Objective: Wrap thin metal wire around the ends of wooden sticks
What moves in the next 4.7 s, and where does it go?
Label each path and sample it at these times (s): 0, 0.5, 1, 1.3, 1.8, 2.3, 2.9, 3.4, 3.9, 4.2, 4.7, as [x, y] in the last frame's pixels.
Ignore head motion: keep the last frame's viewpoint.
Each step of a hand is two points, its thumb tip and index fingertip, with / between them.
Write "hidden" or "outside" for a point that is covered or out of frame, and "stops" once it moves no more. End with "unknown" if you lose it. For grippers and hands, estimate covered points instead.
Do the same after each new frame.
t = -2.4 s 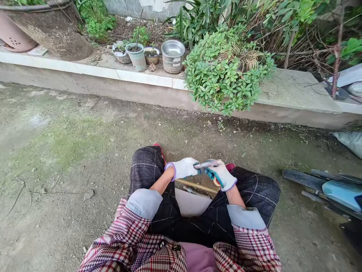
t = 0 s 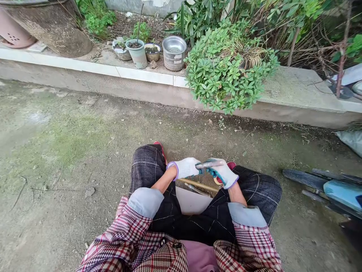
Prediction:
long wooden stick with wire-wrapped end: [188, 164] [188, 161] [189, 155] [187, 154] [193, 174] [192, 160] [190, 168] [194, 162] [186, 160] [192, 171] [196, 165]
thin metal wire: hidden hidden [199, 158] [197, 158] [204, 169] [199, 161] hidden hidden hidden [202, 168] hidden
right hand: [206, 165]/[206, 167] [199, 171]/[200, 173] [203, 165]/[201, 167] [201, 166]/[201, 168] [208, 164]/[208, 165] [201, 168]/[202, 170] [207, 166]/[206, 167] [203, 164]/[205, 167] [199, 172]/[200, 174] [206, 167]/[205, 168] [205, 165]/[206, 168]

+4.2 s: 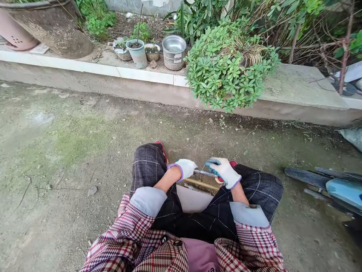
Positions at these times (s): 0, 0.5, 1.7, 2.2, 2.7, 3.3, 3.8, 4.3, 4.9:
long wooden stick with wire-wrapped end: [193, 170] [197, 164] [197, 172] [191, 157] [189, 166] [197, 163] [188, 159] [195, 170] [194, 160]
thin metal wire: [203, 167] hidden hidden [199, 160] hidden hidden hidden [204, 166] hidden
left hand: [192, 172]/[193, 174] [198, 169]/[198, 171] [196, 176]/[197, 176] [193, 163]/[194, 164] [188, 166]/[189, 167] [199, 166]/[199, 167] [188, 159]/[189, 160] [194, 170]/[195, 173] [196, 164]/[196, 166]
right hand: [207, 165]/[206, 166] [206, 163]/[207, 167] [206, 166]/[205, 167] [200, 166]/[201, 167] [205, 167]/[204, 169] [207, 162]/[207, 164] [198, 172]/[200, 175] [207, 164]/[207, 166] [201, 165]/[203, 167]

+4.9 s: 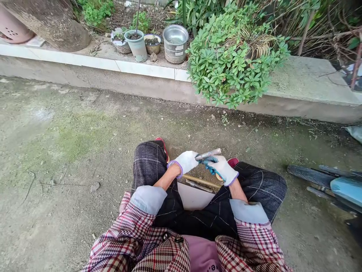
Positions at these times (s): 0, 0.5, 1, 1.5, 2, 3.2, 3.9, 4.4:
long wooden stick with wire-wrapped end: [196, 158] [189, 160] [199, 163] [192, 153] [194, 166] [189, 157] [198, 168] [193, 154]
left hand: [197, 162]/[197, 164] [188, 161]/[189, 163] [200, 166]/[201, 169] [193, 156]/[193, 157] [192, 167]/[193, 168] [188, 157]/[188, 158] [197, 169]/[197, 172] [193, 156]/[193, 158]
right hand: [203, 163]/[204, 165] [203, 167]/[203, 168] [211, 159]/[211, 159] [200, 166]/[201, 167] [208, 164]/[207, 165] [200, 168]/[201, 170] [206, 163]/[208, 165] [200, 166]/[200, 167]

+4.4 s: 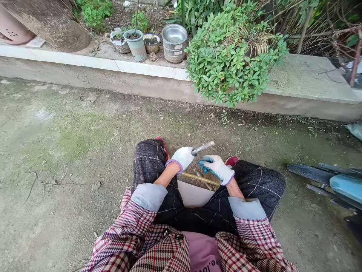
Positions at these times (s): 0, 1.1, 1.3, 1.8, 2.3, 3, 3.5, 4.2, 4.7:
long wooden stick with wire-wrapped end: [192, 153] [197, 157] [192, 149] [192, 162] [199, 160] [190, 151] [200, 164] [194, 151] [197, 143]
short wooden stick wound with wire: [202, 178] [202, 178] [202, 178] [202, 178] [202, 178] [202, 178] [202, 178] [202, 178] [207, 166]
left hand: [193, 154]/[193, 156] [199, 161]/[199, 163] [196, 154]/[200, 153] [192, 162]/[193, 164] [199, 163]/[200, 165] [190, 153]/[192, 152] [199, 165]/[200, 168] [199, 158]/[203, 154] [204, 150]/[210, 148]
right hand: [200, 163]/[200, 165] [207, 157]/[208, 159] [204, 158]/[203, 159] [207, 163]/[207, 164] [209, 158]/[209, 159] [201, 165]/[199, 166] [211, 155]/[209, 156] [204, 160]/[201, 161] [213, 153]/[213, 145]

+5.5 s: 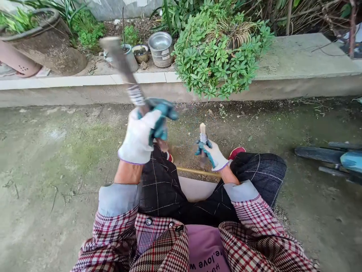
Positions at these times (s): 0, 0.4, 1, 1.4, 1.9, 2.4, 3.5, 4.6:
long wooden stick with wire-wrapped end: [139, 102] [136, 127] [129, 145] [124, 148] [110, 154] [163, 142] [196, 160] [190, 156]
short wooden stick wound with wire: [203, 144] [232, 131] [229, 135] [226, 137] [242, 146] [182, 163] stops
thin metal wire: hidden [185, 127] [185, 137] [185, 136] [190, 143] hidden [207, 151] [203, 153]
left hand: [164, 106]/[167, 108] [138, 113]/[145, 125] [126, 132]/[134, 140] [120, 134]/[128, 142] [105, 140]/[111, 147] [172, 134]/[173, 137] [197, 162]/[200, 162] [190, 157]/[192, 159]
right hand: [199, 143]/[199, 143] [214, 134]/[218, 135] [216, 138]/[222, 137] [219, 140]/[223, 136] [232, 136]/[235, 140] [212, 137]/[211, 137] [212, 148]/[209, 149] [207, 152]/[206, 154]

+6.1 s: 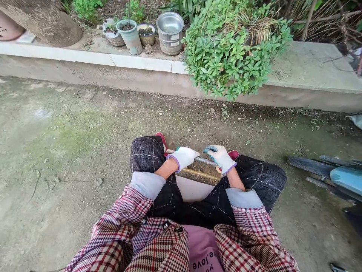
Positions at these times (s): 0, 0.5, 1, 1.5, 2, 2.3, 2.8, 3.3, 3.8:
long wooden stick with wire-wrapped end: [192, 157] [188, 148] [192, 158] [188, 144] [190, 155] [193, 148] [186, 146] [195, 149] [189, 141]
left hand: [192, 158]/[193, 160] [192, 153]/[190, 147] [191, 159]/[192, 160] [189, 145]/[190, 145] [190, 155]/[192, 157] [196, 151]/[197, 150] [185, 147]/[187, 146] [201, 154]/[204, 143] [197, 133]/[194, 133]
right hand: [206, 152]/[206, 153] [198, 160]/[198, 162] [209, 151]/[209, 152] [197, 157]/[196, 158] [210, 152]/[209, 153] [205, 150]/[205, 151] [199, 159]/[198, 160] [207, 149]/[207, 151] [192, 154]/[193, 150]

